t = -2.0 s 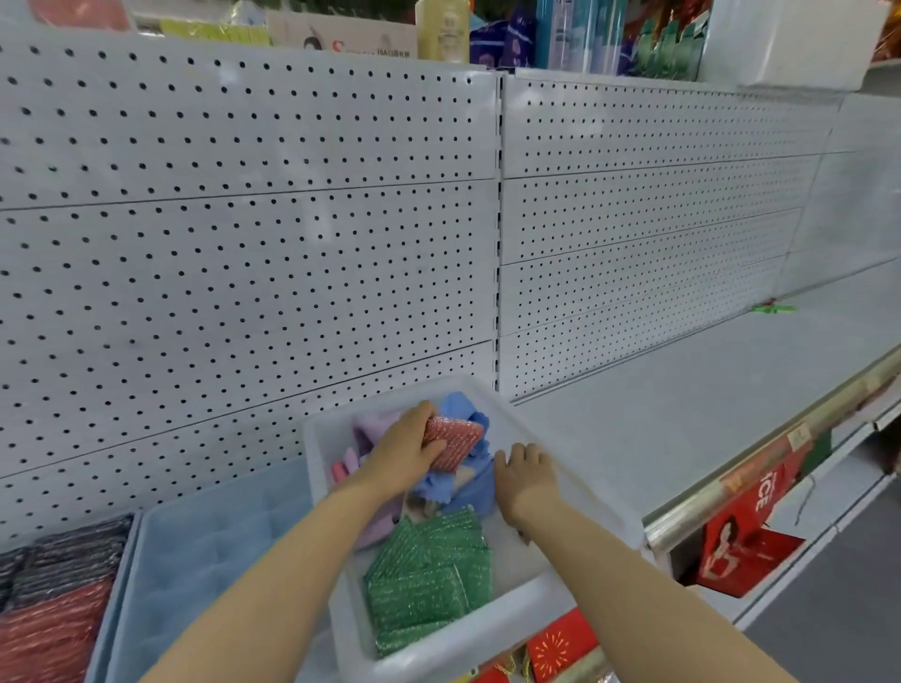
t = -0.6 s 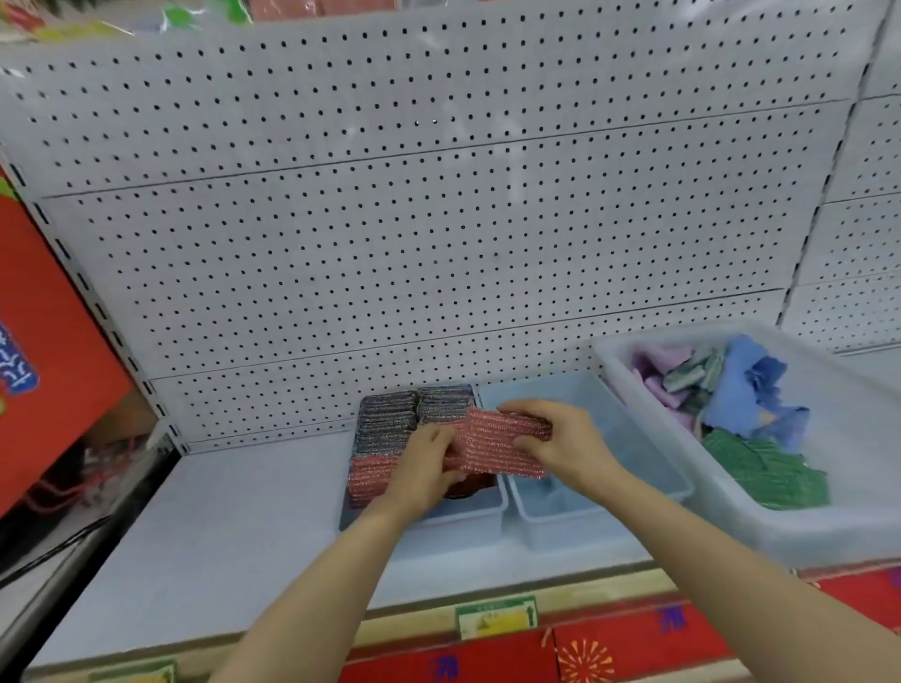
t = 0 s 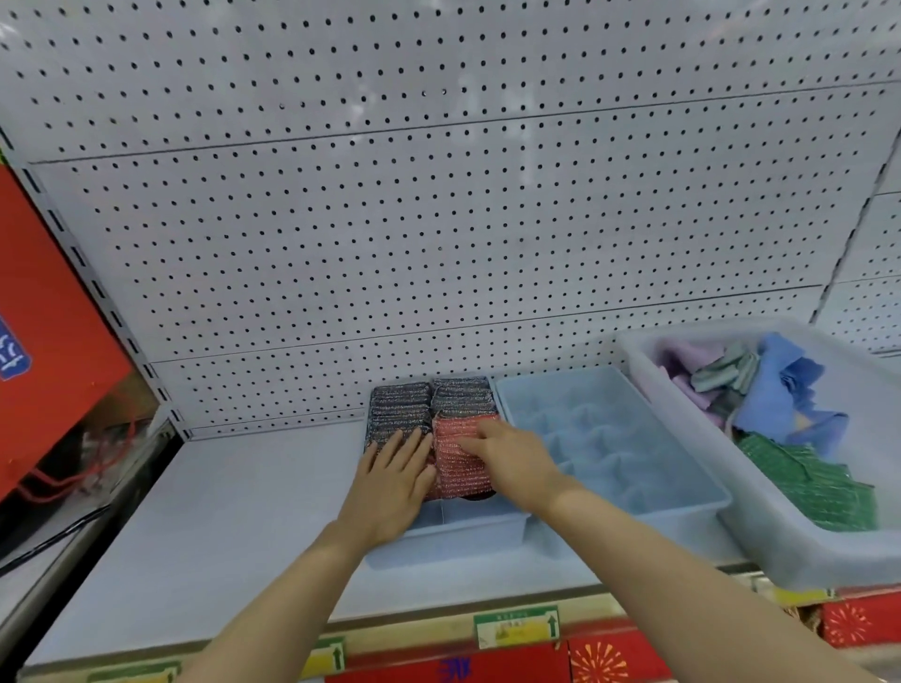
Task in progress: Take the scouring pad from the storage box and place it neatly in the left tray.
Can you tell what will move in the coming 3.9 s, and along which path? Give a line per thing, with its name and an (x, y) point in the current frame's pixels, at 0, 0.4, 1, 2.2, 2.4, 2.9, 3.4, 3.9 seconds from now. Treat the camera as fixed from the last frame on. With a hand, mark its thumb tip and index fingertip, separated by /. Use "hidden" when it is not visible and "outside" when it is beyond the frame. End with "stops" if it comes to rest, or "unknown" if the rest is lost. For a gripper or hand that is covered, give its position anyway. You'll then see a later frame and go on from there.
green scouring pad: (814, 487) (814, 487) (814, 487) (799, 481) (783, 421) (756, 385) (650, 364) (425, 481)
green scouring pad: hidden hidden hidden hidden (770, 475) (767, 472) (803, 356) (572, 434)
left hand: (431, 467)/(430, 428) (446, 485)/(433, 430) (452, 493)/(431, 465) (778, 471)/(770, 435) (749, 411)/(753, 388) (731, 377)/(737, 357) (634, 360)/(631, 344) (430, 475)/(430, 449)
right hand: (484, 456)/(456, 440) (477, 498)/(466, 455) (451, 493)/(468, 463) (836, 416)/(833, 363) (817, 406)/(788, 380) (746, 466)/(708, 431) (755, 356)/(746, 325) (556, 431)/(547, 398)

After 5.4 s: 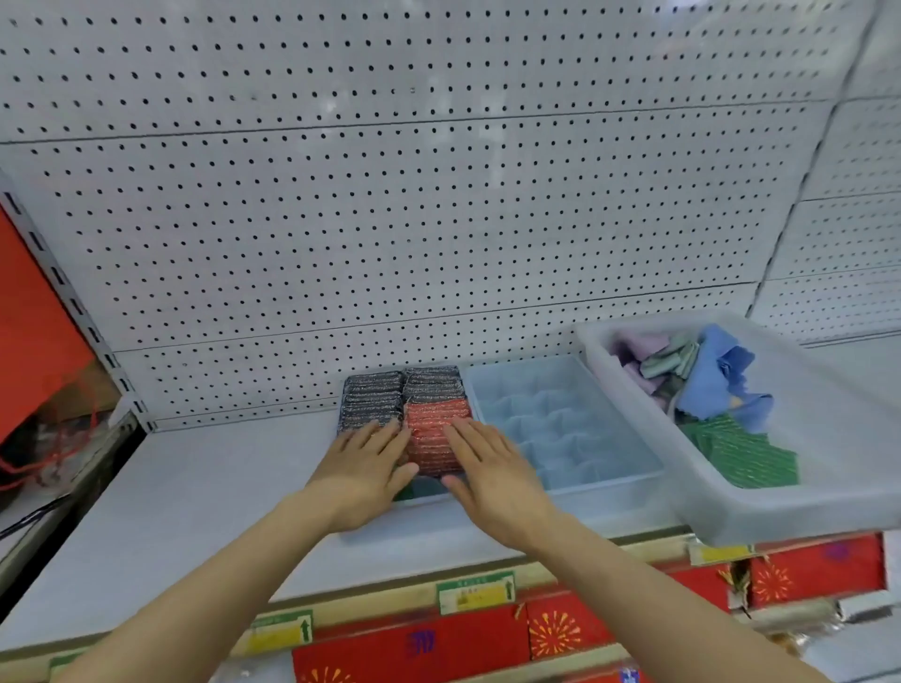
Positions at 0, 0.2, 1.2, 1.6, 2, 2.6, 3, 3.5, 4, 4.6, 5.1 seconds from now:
green scouring pad: (405, 491) (359, 493) stops
green scouring pad: (429, 487) (417, 487) (357, 485) stops
green scouring pad: (749, 456) (749, 456) (728, 450) (688, 374) (585, 378) (388, 468) (391, 484) (397, 483) stops
green scouring pad: hidden hidden (779, 472) (751, 448) (706, 367) (503, 432) (463, 434) (435, 463) (434, 471) (452, 466) (452, 466)
left hand: (425, 456)/(415, 418) (545, 424)/(540, 392) (751, 451)/(732, 431) (692, 373)/(695, 337) (585, 382)/(592, 344) (390, 470)/(398, 427) (380, 481)/(403, 453) (412, 492)/(395, 439) (414, 506)/(395, 445) (427, 492)/(399, 445) (682, 409)/(659, 400)
right hand: (452, 472)/(458, 434) (573, 441)/(580, 394) (765, 468)/(739, 427) (750, 437)/(720, 409) (701, 370)/(682, 326) (506, 430)/(484, 386) (471, 430)/(451, 389) (451, 449)/(421, 420) (469, 456)/(425, 429) (449, 458)/(439, 415) (711, 378)/(714, 340)

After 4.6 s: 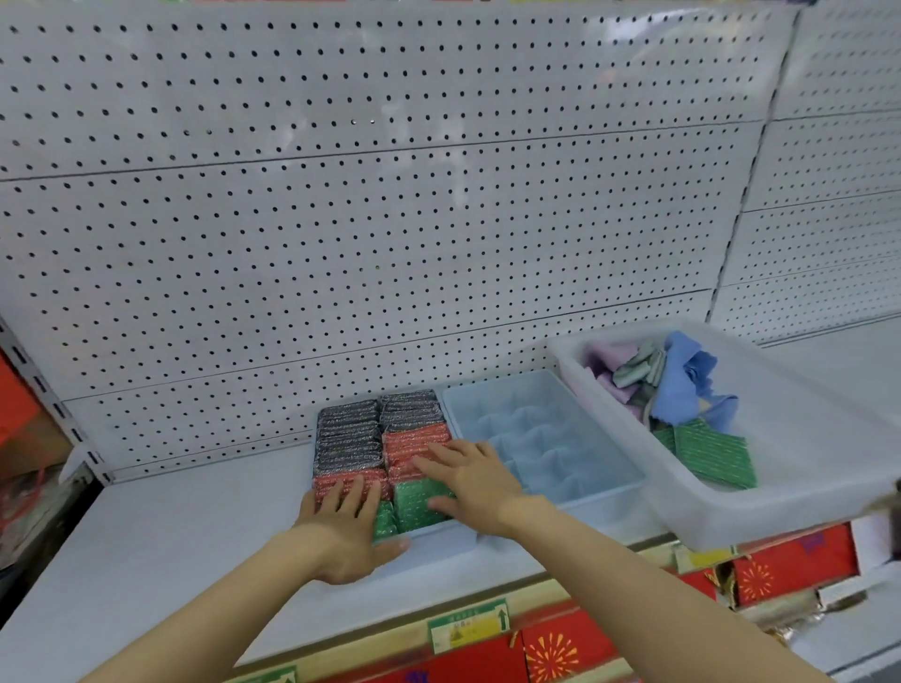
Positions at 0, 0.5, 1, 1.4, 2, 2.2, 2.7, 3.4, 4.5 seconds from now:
green scouring pad: (714, 453) (714, 453) (713, 464) (671, 376) (556, 367) (487, 406) (427, 505) hidden (390, 528)
green scouring pad: hidden hidden hidden (694, 446) (680, 396) (640, 366) (495, 441) (427, 478) (423, 510)
left hand: (412, 523)/(380, 475) (657, 416)/(635, 409) (692, 479)/(686, 424) (675, 380)/(656, 360) (550, 372)/(543, 359) (487, 412)/(477, 388) (438, 501)/(435, 468) (395, 488)/(413, 440) (423, 530)/(406, 467)
right hand: (433, 485)/(420, 441) (682, 384)/(680, 347) (744, 385)/(735, 350) (701, 443)/(687, 426) (687, 395)/(652, 359) (646, 371)/(622, 324) (505, 446)/(472, 396) (447, 471)/(406, 432) (462, 521)/(439, 526)

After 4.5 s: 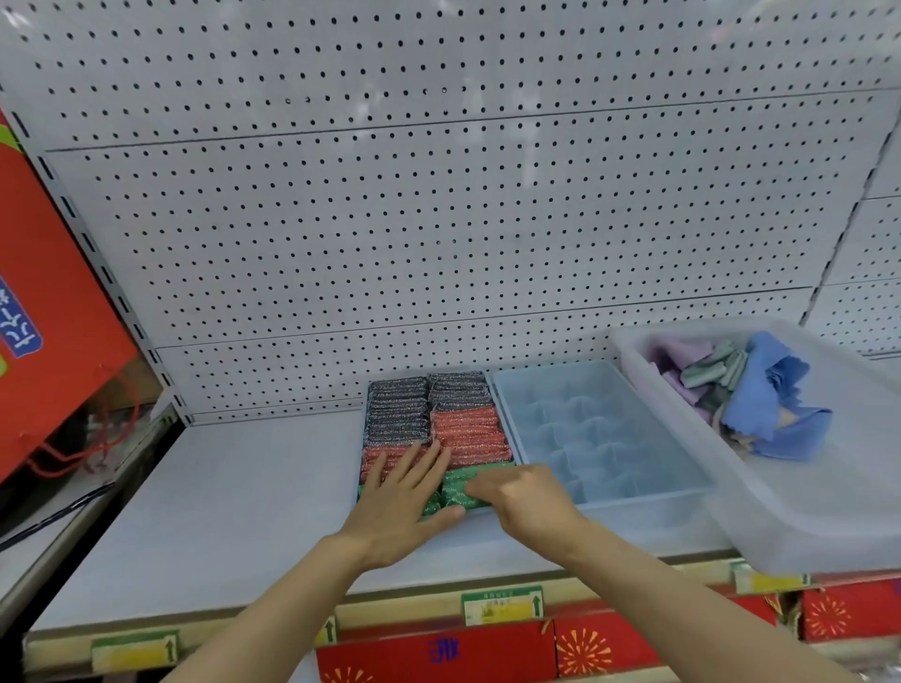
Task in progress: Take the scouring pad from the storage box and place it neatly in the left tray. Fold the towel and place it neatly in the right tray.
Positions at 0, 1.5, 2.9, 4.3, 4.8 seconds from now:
blue towel: (756, 387) (787, 374) (750, 300) (653, 273) (618, 323)
left hand: (462, 508)/(450, 445) (768, 401)/(739, 397) (725, 228)/(717, 225) (633, 265)/(631, 253) (564, 323)/(601, 308)
right hand: (501, 504)/(477, 506) (849, 370)/(870, 320) (733, 251)/(715, 246) (657, 253)/(628, 254) (612, 319)/(591, 308)

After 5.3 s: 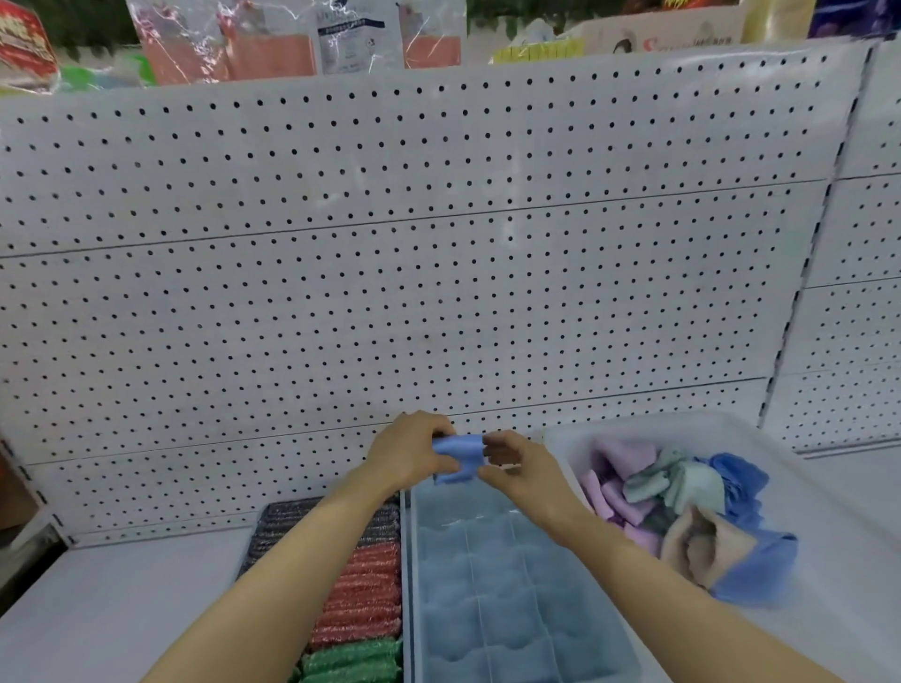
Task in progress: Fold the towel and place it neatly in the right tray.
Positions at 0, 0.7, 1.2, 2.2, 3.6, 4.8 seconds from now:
blue towel: (458, 456) (452, 510) (443, 513) stops
blue towel: (757, 569) (757, 569) (757, 569) (770, 576) (530, 457) (487, 449)
left hand: (452, 468)/(445, 452) (441, 515)/(439, 498) (486, 483)/(475, 463) (749, 525)/(744, 524) (511, 406)/(520, 408) (486, 465)/(483, 440)
right hand: (483, 471)/(482, 441) (508, 510)/(503, 462) (565, 498)/(561, 455) (837, 525)/(823, 472) (517, 434)/(524, 433) (483, 475)/(487, 448)

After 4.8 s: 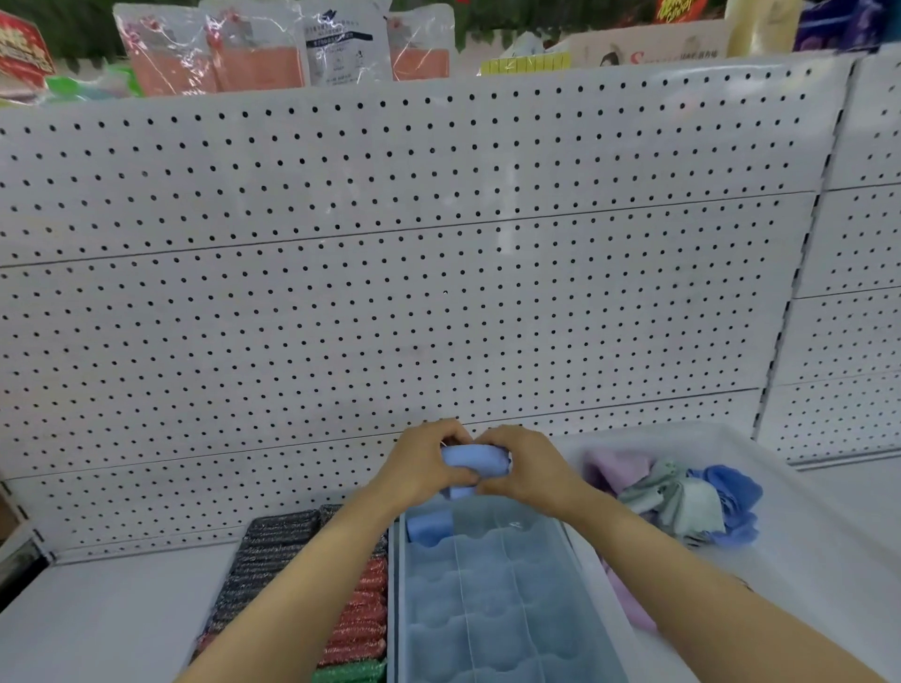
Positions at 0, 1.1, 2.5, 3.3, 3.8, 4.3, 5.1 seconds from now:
blue towel: (474, 463) (462, 509) (472, 515) stops
blue towel: (731, 501) (731, 501) (729, 508) (743, 464) (679, 461) (579, 456) (492, 432)
left hand: (475, 479)/(471, 453) (465, 520)/(456, 500) (714, 465)/(708, 458) (724, 412)/(719, 425) (651, 373)/(670, 361) (551, 433)/(579, 427) (489, 410)/(480, 395)
right hand: (471, 489)/(476, 462) (469, 526)/(472, 510) (798, 499)/(791, 472) (765, 472)/(775, 426) (680, 400)/(689, 411) (598, 418)/(573, 396) (512, 401)/(492, 397)

